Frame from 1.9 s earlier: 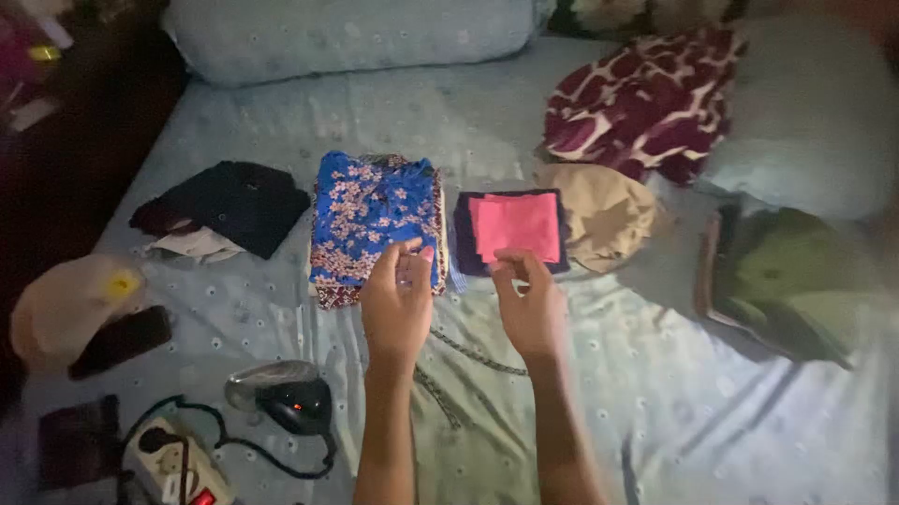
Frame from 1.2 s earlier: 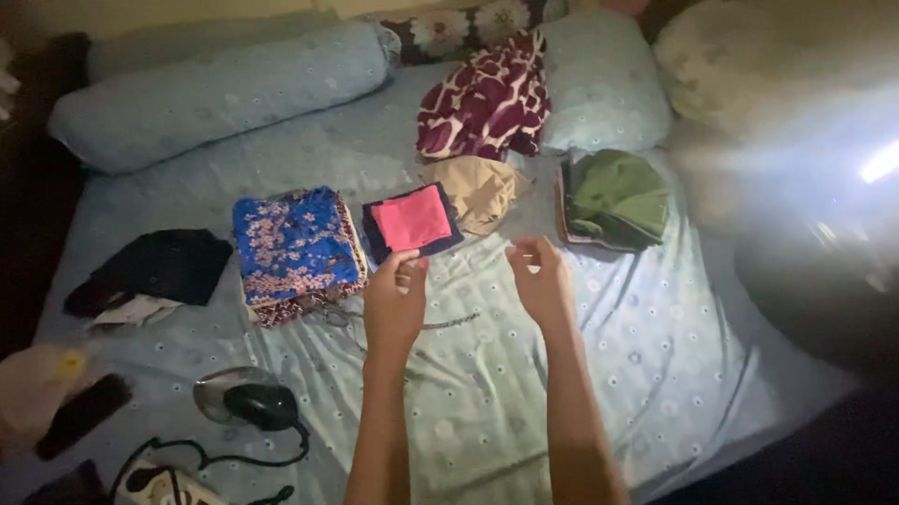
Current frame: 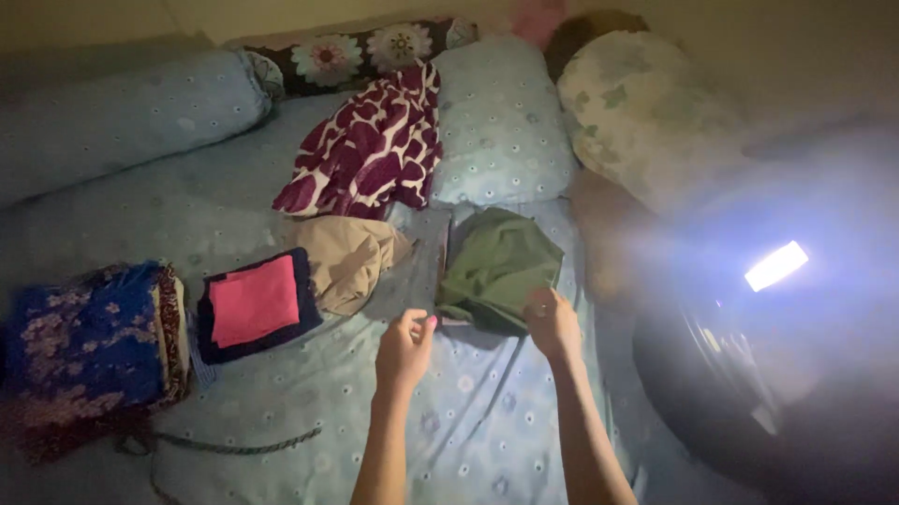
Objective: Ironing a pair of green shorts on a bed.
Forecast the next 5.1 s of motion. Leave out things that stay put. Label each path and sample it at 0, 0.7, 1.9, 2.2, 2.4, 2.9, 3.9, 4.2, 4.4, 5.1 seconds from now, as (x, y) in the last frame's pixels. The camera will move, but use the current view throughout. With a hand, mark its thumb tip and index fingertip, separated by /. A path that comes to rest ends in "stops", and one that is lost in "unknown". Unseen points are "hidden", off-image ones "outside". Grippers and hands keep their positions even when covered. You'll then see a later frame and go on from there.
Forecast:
green shorts: (499, 269) (462, 306) (259, 498) outside outside (201, 483) outside outside outside outside
left hand: (433, 320)/(423, 315) (460, 317)/(444, 293) (93, 472)/(122, 435) (169, 487)/(195, 437) (215, 427)/(189, 404) (36, 377)/(25, 353) (75, 421)/(88, 403) (22, 415)/(42, 392) (38, 437)/(51, 384) (88, 484)/(94, 436)
right hand: (526, 309)/(534, 293) (456, 245)/(473, 240) (334, 383)/(309, 375) (277, 345)/(268, 322) (217, 376)/(208, 358) (288, 390)/(209, 374) (240, 460)/(250, 415) (271, 410)/(273, 390) (208, 437)/(215, 405) (279, 448)/(308, 393)

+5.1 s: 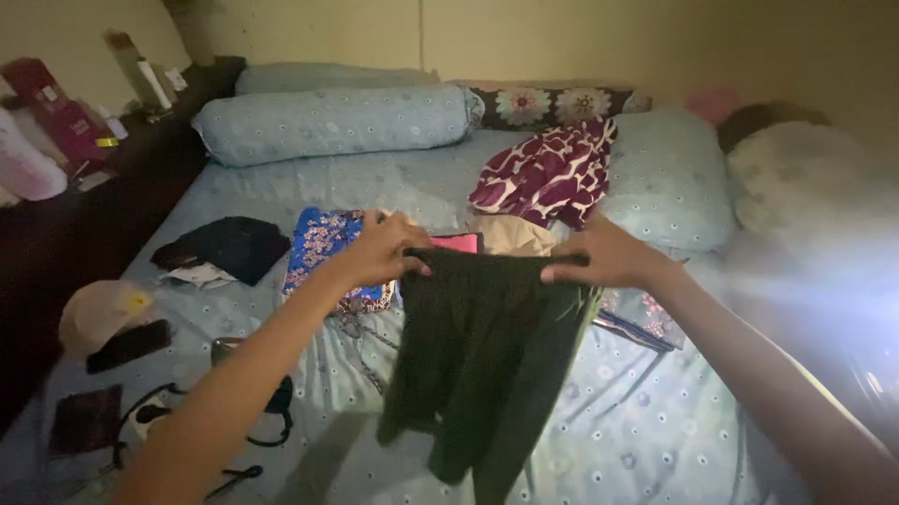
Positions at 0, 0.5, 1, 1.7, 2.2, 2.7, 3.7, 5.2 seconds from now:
green shorts: (485, 358) (485, 285) (490, 303) (499, 299) (567, 336) (560, 304) (471, 397) (486, 389)
left hand: (427, 272)/(432, 251) (419, 234)/(411, 209) (401, 208)/(410, 187) (424, 219)/(431, 206) (488, 234)/(496, 231) (491, 233)/(500, 228) (393, 444)/(379, 447) (454, 325)/(443, 317)
right hand: (547, 271)/(551, 261) (567, 244)/(589, 209) (572, 250)/(588, 242) (600, 267)/(605, 264) (660, 288)/(668, 290) (553, 365)/(547, 316) (555, 488)/(564, 492) (543, 339)/(561, 347)

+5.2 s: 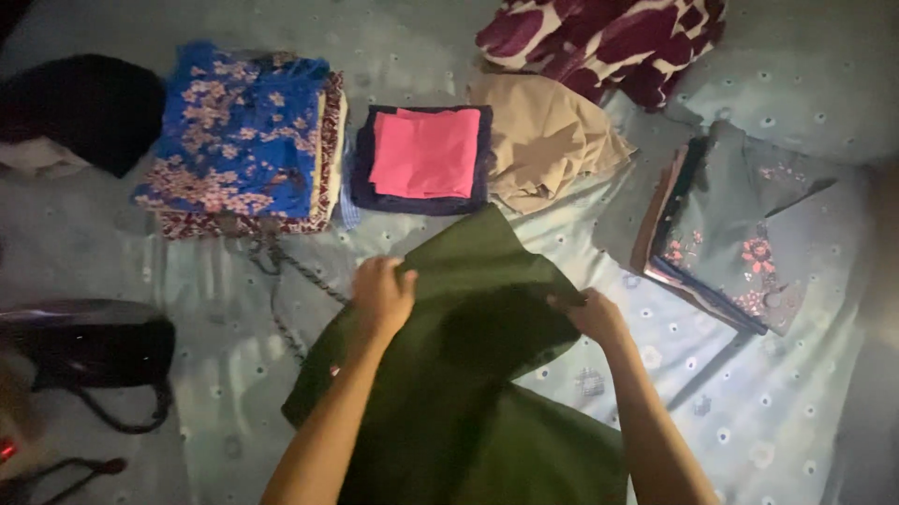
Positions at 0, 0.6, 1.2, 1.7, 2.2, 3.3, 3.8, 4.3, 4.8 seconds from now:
green shorts: (457, 372) (471, 338) (428, 363) (411, 390) (429, 417) (426, 420) (436, 427) stops
left hand: (413, 274)/(396, 260) (434, 201)/(427, 193) (401, 341)/(376, 301) (371, 345)/(348, 315) (322, 400)/(301, 396) (345, 480)/(287, 463) (371, 495)/(338, 459) (465, 497)/(445, 408) outside/(383, 437)
right hand: (553, 296)/(578, 304) (555, 263)/(562, 263) (469, 290)/(469, 260) (487, 305)/(497, 273) (546, 426)/(549, 410) (581, 408)/(597, 411) (599, 482)/outside outside (565, 391)/(577, 355)

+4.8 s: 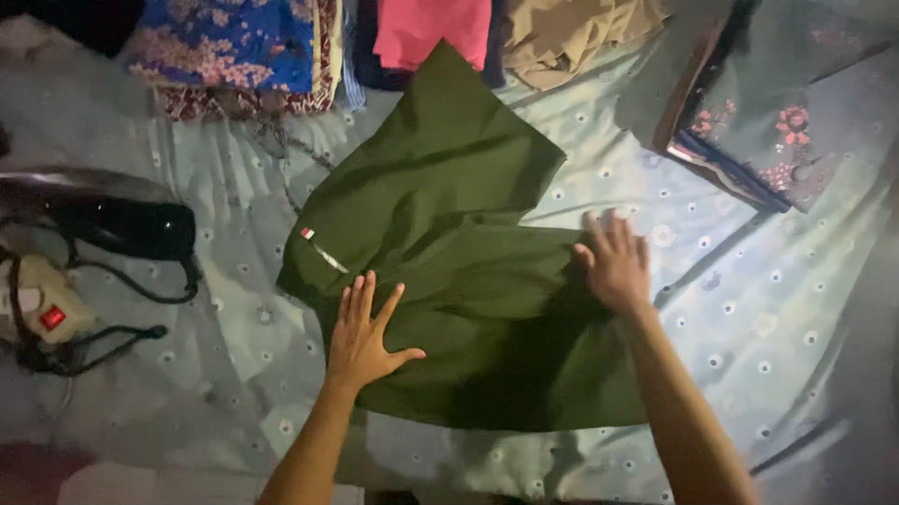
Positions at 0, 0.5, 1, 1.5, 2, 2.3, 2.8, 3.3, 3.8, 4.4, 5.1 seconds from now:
green shorts: (457, 260) (448, 265) (450, 252) (444, 259) (416, 253) stops
black and silver iron: (101, 213) (101, 213) (101, 213) (101, 213) (101, 213) (136, 208) (150, 226) (409, 272) (454, 214) (467, 230) (481, 252)
white power strip with red switch: (39, 297) (39, 297) (39, 297) (39, 297) (39, 297) (39, 297) (39, 297) (133, 304) (139, 309) (122, 303) (51, 277)
left hand: (423, 351)/(399, 284) (425, 383)/(427, 321) (453, 313)/(432, 246) (414, 388)/(407, 307) (254, 285)/(208, 267) (105, 237)/(89, 238) outside (204, 280)/(192, 261) (214, 292)/(197, 285) (191, 337)/(167, 307) (151, 207)/(139, 196)
right hand: (577, 250)/(590, 215) (572, 262)/(590, 240) (555, 291)/(576, 257) (548, 300)/(573, 261) (368, 247)/(366, 215) (114, 243)/(137, 210) (87, 268)/(136, 248) (375, 286)/(404, 287) (445, 238)/(475, 244) (458, 248)/(475, 220) (462, 258)/(485, 240)

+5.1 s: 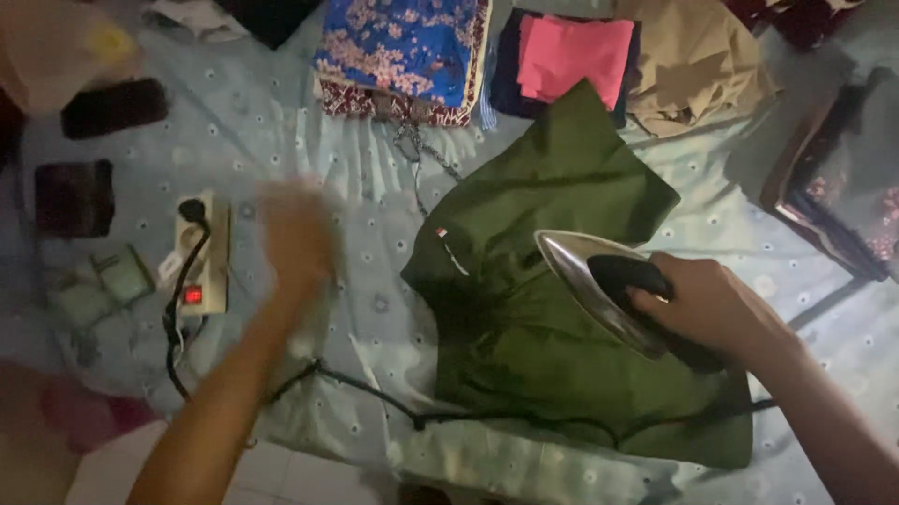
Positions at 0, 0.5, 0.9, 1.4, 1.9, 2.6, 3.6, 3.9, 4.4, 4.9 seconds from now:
black and silver iron: (618, 290) (611, 320) (591, 356) (599, 381) (647, 364) (682, 380) (640, 315) (621, 322) (595, 342) (610, 281)
left hand: (314, 209)/(305, 198) (432, 440)/(440, 410) (452, 424)/(449, 398) (469, 397)/(490, 300) (472, 402)/(489, 321) (493, 406)/(498, 315) (496, 337)/(494, 276) (492, 359)/(486, 262) (484, 376)/(480, 289) (465, 375)/(473, 281)
right hand: (629, 294)/(644, 281) (623, 330)/(635, 305) (581, 373)/(598, 356) (579, 395)/(597, 387) (628, 367)/(652, 361) (666, 380)/(695, 372) (614, 324)/(636, 312) (606, 349)/(612, 327) (582, 364)/(573, 343) (596, 286)/(620, 275)

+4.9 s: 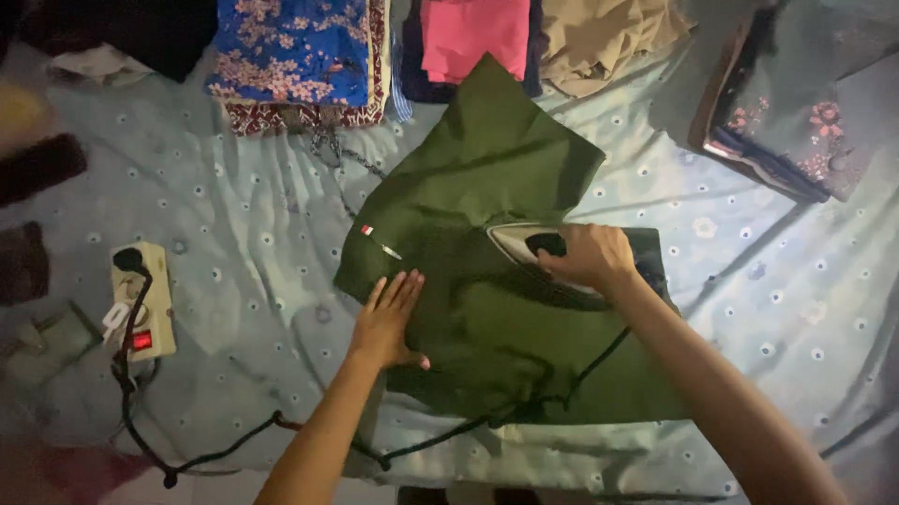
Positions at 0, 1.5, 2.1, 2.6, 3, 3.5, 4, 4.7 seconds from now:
black and silver iron: (555, 252) (604, 400) (572, 392) (539, 313) (507, 358) (526, 270) (521, 344) (627, 289)
left hand: (426, 371)/(419, 276) (460, 450)/(486, 409) (443, 462)/(442, 437) (398, 351)/(408, 310) (388, 371)/(399, 302) (403, 385)/(399, 301) (391, 365)/(415, 308) (451, 351)/(482, 314)
right hand: (539, 260)/(564, 244) (589, 436)/(594, 397) (556, 416)/(564, 382) (523, 331)/(547, 318) (505, 380)/(508, 358) (511, 282)/(528, 272) (522, 364)/(522, 341) (616, 273)/(644, 284)

